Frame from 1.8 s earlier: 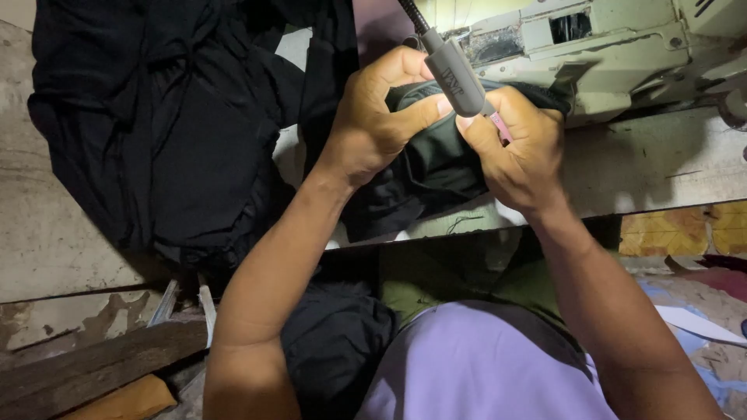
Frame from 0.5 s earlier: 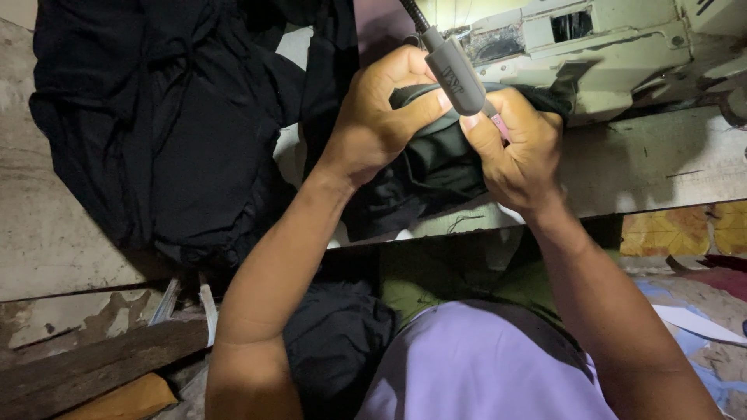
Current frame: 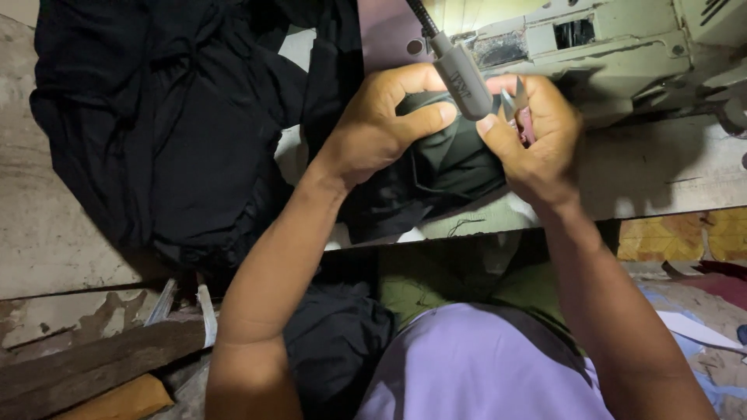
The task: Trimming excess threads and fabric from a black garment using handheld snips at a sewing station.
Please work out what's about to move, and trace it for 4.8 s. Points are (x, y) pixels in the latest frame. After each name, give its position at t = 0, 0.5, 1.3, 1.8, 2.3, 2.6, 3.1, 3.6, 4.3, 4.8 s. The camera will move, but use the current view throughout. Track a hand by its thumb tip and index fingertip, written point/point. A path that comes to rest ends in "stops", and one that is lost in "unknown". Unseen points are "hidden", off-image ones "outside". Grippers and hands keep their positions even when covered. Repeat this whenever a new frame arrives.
black garment: (434, 166) (436, 170) (446, 167) (453, 168) (443, 165) (445, 162) (444, 168) (454, 164) (445, 168) (446, 169)
pink-handled thread snips: (523, 119) (504, 158) (581, 170) (621, 119) (610, 97) (598, 85) (579, 83) (573, 85) (537, 115) (515, 135)
left hand: (455, 108)/(470, 98) (462, 106)/(438, 120) (449, 99)/(438, 114) (392, 84)/(400, 72) (385, 82)/(411, 70) (417, 106)/(407, 114) (437, 94)/(455, 94) (449, 86)/(432, 98) (465, 100)/(471, 95) (469, 100)/(478, 93)
right hand: (484, 117)/(487, 96) (467, 149)/(467, 140) (545, 150)/(553, 153) (568, 123)/(568, 116) (557, 84)/(582, 144) (549, 67)/(556, 113) (524, 82)/(528, 98) (520, 65)/(527, 76) (518, 121)/(498, 129) (495, 120)/(504, 150)

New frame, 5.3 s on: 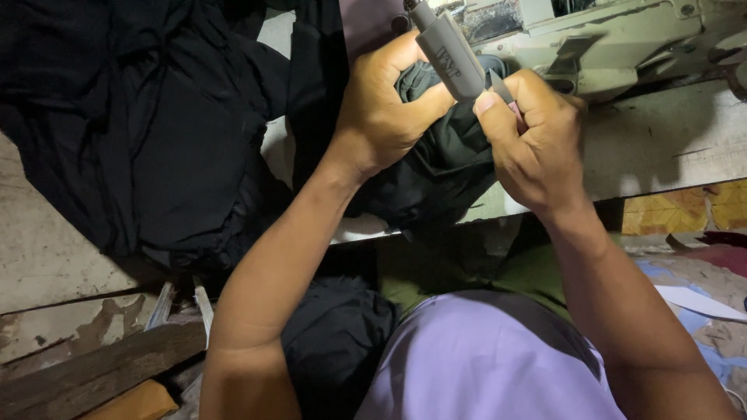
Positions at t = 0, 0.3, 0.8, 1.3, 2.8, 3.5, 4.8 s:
black garment: (439, 156) (439, 156) (438, 157) (439, 156) (423, 164) (420, 168) (423, 171)
left hand: (467, 79)/(473, 65) (460, 82)/(465, 77) (463, 79)/(458, 79) (461, 81)/(460, 80) (443, 87)/(447, 61) (449, 95)/(452, 72) (452, 96)/(454, 75)
right hand: (490, 94)/(510, 129) (493, 93)/(514, 126) (491, 97)/(516, 133) (488, 99)/(514, 134) (489, 93)/(487, 93) (477, 111)/(480, 98) (480, 105)/(480, 100)

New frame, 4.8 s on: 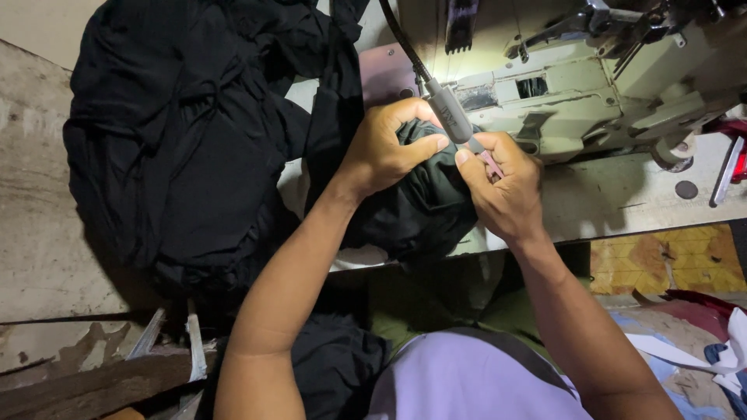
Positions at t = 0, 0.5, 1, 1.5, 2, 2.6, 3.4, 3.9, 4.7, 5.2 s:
left hand: (446, 141)/(448, 127) (447, 138)/(448, 123) (443, 138)/(443, 127) (442, 136)/(443, 128) (437, 136)/(434, 138) (438, 135)/(435, 137) (439, 136)/(436, 138) (438, 135)/(434, 139) (439, 135)/(436, 138) (440, 138)/(443, 130)

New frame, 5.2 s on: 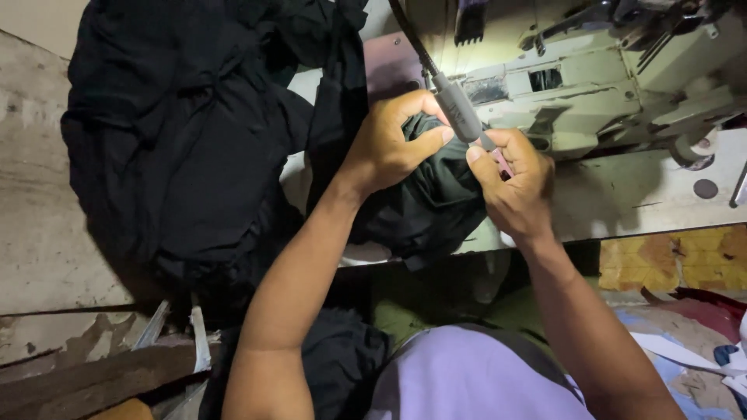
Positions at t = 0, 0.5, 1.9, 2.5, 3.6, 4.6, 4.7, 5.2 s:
left hand: (449, 135)/(452, 126) (450, 136)/(453, 124) (449, 125)/(444, 130) (449, 126)/(435, 132) (452, 127)/(432, 130) (450, 126)/(436, 129) (450, 127)/(439, 129) (453, 127)/(433, 129)
right hand: (478, 148)/(477, 146) (473, 154)/(478, 147) (490, 152)/(487, 136) (464, 145)/(474, 137) (470, 134)/(473, 136) (461, 146)/(470, 143) stops

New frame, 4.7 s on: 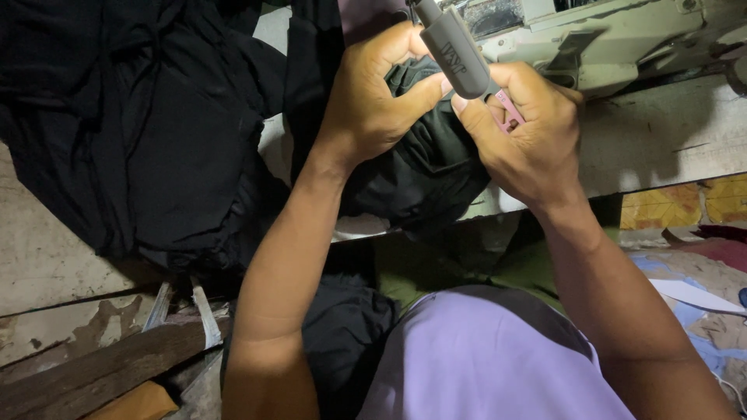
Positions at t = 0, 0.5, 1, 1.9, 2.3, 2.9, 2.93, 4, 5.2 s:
left hand: (447, 75)/(432, 80) (451, 76)/(424, 82) (442, 84)/(430, 81) (449, 79)/(435, 69) (448, 75)/(447, 73) (447, 72)/(436, 74) (447, 72)/(435, 73) (447, 73)/(423, 98) (441, 80)/(411, 76)
right hand: (463, 97)/(473, 95) (462, 94)/(476, 92) (502, 94)/(509, 143) (474, 102)/(483, 91) (474, 98)/(482, 101) (479, 92)/(486, 92) (479, 93)/(485, 94) (476, 97)/(484, 99) (491, 85)/(479, 128)

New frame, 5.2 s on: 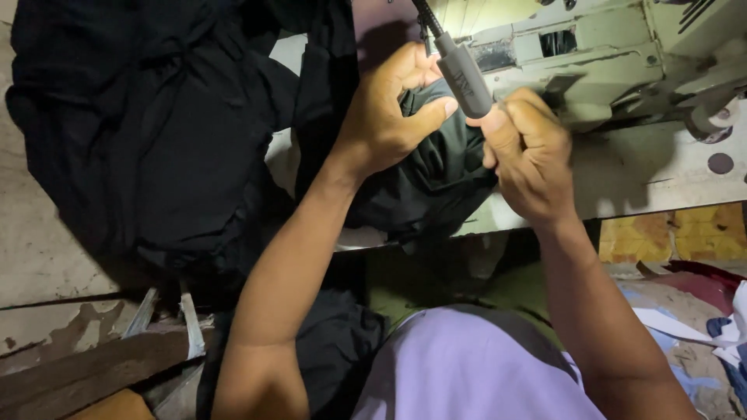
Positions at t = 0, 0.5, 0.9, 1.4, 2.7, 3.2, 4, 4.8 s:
pink-handled thread snips: hidden (504, 132) (504, 129) (507, 125) (504, 123) (534, 118) (537, 122) (525, 113)
left hand: (448, 102)/(423, 96) (447, 103)/(427, 101) (448, 102)/(428, 98) (454, 103)/(428, 114) (460, 111)/(429, 98) (454, 109)/(430, 100) (453, 119)/(430, 102) (449, 117)/(424, 104)
right hand: (491, 110)/(477, 147) (473, 114)/(479, 130) (474, 108)/(481, 127) (474, 109)/(478, 124) (486, 119)/(484, 146) (508, 109)/(509, 141) (492, 106)/(483, 90) (500, 107)/(500, 115)

